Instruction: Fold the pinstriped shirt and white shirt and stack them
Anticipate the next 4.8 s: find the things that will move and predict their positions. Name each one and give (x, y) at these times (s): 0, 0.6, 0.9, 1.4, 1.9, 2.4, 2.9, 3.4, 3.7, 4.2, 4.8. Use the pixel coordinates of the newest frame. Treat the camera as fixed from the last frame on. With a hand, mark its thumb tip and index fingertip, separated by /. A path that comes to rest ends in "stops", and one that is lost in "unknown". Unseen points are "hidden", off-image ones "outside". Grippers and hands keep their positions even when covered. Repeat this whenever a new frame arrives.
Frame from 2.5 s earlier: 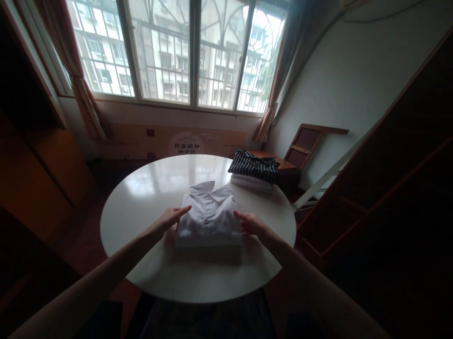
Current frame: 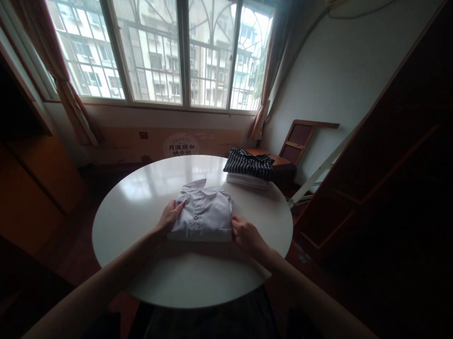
white collared shirt: (201, 214) (201, 216) (207, 210) (208, 207) (205, 261) (205, 261) (209, 204) (209, 212) stops
left hand: (186, 203)/(182, 207) (188, 195)/(189, 203) (196, 196)/(194, 199) (195, 195)/(197, 189) (173, 287)/(186, 296) (178, 303)/(197, 283) (192, 202)/(193, 206) (190, 217)/(191, 224) (187, 229)/(189, 232) (187, 225)/(185, 226) (184, 234)/(186, 234)
right hand: (233, 229)/(228, 229) (232, 201)/(227, 216) (222, 204)/(222, 199) (224, 196)/(224, 188) (245, 291)/(246, 288) (243, 304)/(236, 303) (230, 199)/(230, 203) (229, 219)/(231, 225) (231, 221)/(230, 224) (235, 230)/(235, 232) (237, 225)/(233, 226)

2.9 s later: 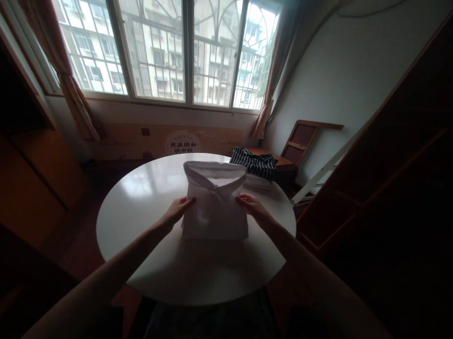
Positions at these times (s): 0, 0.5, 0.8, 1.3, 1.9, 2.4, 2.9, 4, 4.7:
white collared shirt: (215, 203) (214, 211) (214, 211) (215, 210) (214, 210) (213, 209) (214, 217) (209, 216) (209, 218)
left hand: (198, 201)/(199, 205) (196, 216)/(197, 223) (194, 227)/(194, 230) (193, 223)/(190, 224) (189, 232)/(192, 232) (189, 231)/(180, 232) (194, 212)/(190, 222) (196, 197)/(197, 190) (197, 185)/(194, 190)
right hand: (236, 199)/(236, 202) (235, 219)/(236, 225) (237, 221)/(235, 224) (240, 230)/(240, 232) (243, 225)/(238, 226) (242, 226)/(240, 227) (238, 205)/(240, 215) (226, 184)/(230, 190) (239, 176)/(233, 184)

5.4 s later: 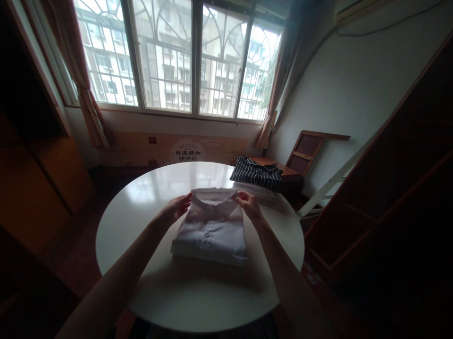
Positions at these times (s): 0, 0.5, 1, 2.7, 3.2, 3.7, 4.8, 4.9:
right hand: (233, 196)/(233, 198) (231, 196)/(233, 198) (237, 194)/(237, 199) (237, 187)/(237, 194) (235, 192)/(237, 198) (235, 202)/(237, 204) stops

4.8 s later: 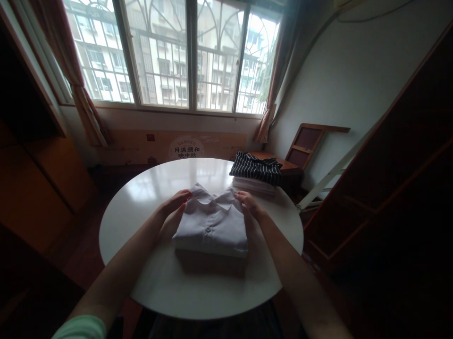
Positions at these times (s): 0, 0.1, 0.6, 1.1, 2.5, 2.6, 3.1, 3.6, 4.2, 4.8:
white collared shirt: (211, 222) (209, 221) (209, 219) (218, 231) (214, 231) (215, 231) (215, 227) stops
left hand: (195, 196)/(198, 197) (197, 195)/(197, 195) (194, 203)/(191, 206) (198, 228)/(191, 221) (186, 238)/(184, 227) (187, 240)/(185, 225) (188, 237)/(189, 231) (250, 264)/(247, 267) (188, 226)/(191, 220) (192, 232)/(189, 226)
right hand: (233, 196)/(236, 198) (233, 195)/(235, 199) (234, 189)/(237, 192) (192, 194)/(204, 197) (192, 195)/(197, 196) (193, 194)/(197, 195) (211, 166)/(211, 174) (241, 200)/(245, 203) (254, 206)/(257, 215) (249, 239)/(253, 247)

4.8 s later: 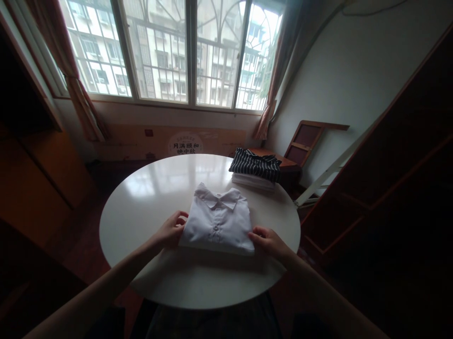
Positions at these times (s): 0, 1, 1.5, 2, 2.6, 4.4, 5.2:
white collared shirt: (217, 220) (218, 220) (217, 223) (220, 221) (221, 221) (216, 223) (240, 175)
left hand: (192, 226)/(189, 220) (221, 227)/(223, 211) (213, 200)/(210, 194) (199, 191)/(198, 188) (193, 221)/(193, 220) (203, 210)/(204, 216) (192, 199)/(202, 201)
right hand: (248, 233)/(251, 241) (225, 217)/(223, 201) (225, 197)/(224, 195) (240, 185)/(240, 192) (251, 220)/(256, 231) (240, 224)/(241, 224) unknown

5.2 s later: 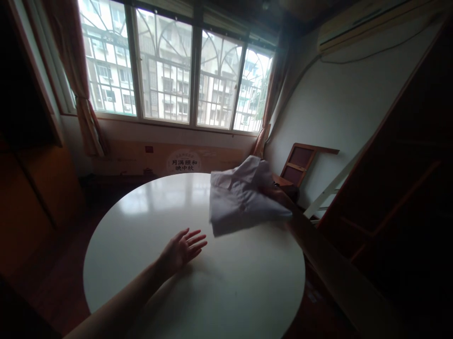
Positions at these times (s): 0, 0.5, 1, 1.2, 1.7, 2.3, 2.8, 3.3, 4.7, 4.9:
white collared shirt: (240, 202) (250, 181) (255, 181) stops
left hand: (191, 229)/(201, 231) (196, 235)/(202, 237) (197, 236)/(199, 236) (196, 220)/(198, 218) (210, 236)/(203, 221) unknown

